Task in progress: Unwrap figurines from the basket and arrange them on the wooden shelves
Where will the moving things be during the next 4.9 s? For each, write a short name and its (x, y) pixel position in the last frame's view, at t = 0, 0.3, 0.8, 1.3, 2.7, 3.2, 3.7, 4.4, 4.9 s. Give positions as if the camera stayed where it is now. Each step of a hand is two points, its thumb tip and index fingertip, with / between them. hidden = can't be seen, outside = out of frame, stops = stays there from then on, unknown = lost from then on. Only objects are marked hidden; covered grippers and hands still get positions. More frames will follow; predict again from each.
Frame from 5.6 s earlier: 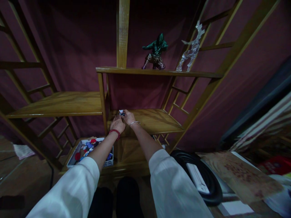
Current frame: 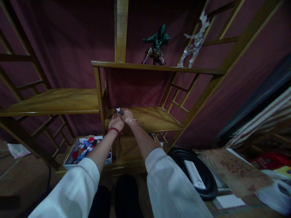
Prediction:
left hand: (120, 120)/(119, 113) (121, 120)/(120, 114) (121, 120)/(120, 114) (121, 120)/(120, 114) (120, 124)/(122, 121) (118, 132)/(122, 129) (117, 141)/(122, 134) (113, 156)/(117, 148) (102, 168)/(106, 159)
right hand: (120, 114)/(120, 110) (119, 114)/(120, 110) (120, 114)/(121, 110) (121, 114)/(121, 110) (124, 121)/(123, 117) (123, 128)/(120, 124) (122, 134)/(118, 129) (113, 148)/(107, 144) (103, 161)/(99, 158)

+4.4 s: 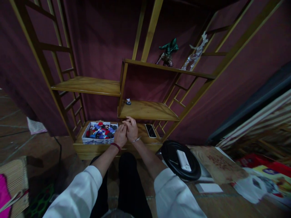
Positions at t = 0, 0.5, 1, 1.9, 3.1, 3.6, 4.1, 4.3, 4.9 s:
left hand: (126, 131)/(129, 127) (114, 141)/(117, 136) (107, 141)/(108, 138) (98, 133)/(98, 132) (98, 132)/(96, 129) (98, 130)/(97, 128) unknown
right hand: (126, 125)/(122, 122) (116, 136)/(113, 133) (113, 137)/(110, 136) (109, 138)/(108, 137) stops

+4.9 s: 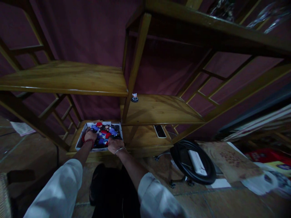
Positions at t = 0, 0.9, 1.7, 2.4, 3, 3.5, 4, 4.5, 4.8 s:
small dark and white figurine: hidden hidden hidden (90, 131) (93, 134) (100, 138) (102, 138) (103, 139) (103, 140)

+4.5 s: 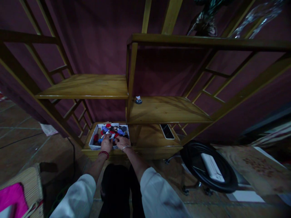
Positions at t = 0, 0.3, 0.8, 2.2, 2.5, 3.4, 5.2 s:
small dark and white figurine: (111, 138) (112, 139) (113, 139) (115, 141) (115, 141) (117, 141) (118, 139)

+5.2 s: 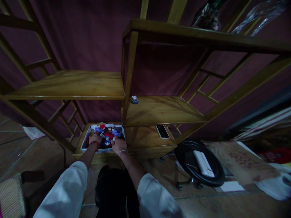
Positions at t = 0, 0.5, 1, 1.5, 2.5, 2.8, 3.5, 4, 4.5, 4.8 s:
round black figurine base: hidden hidden hidden hidden hidden hidden hidden (100, 135) (105, 139) (107, 140)

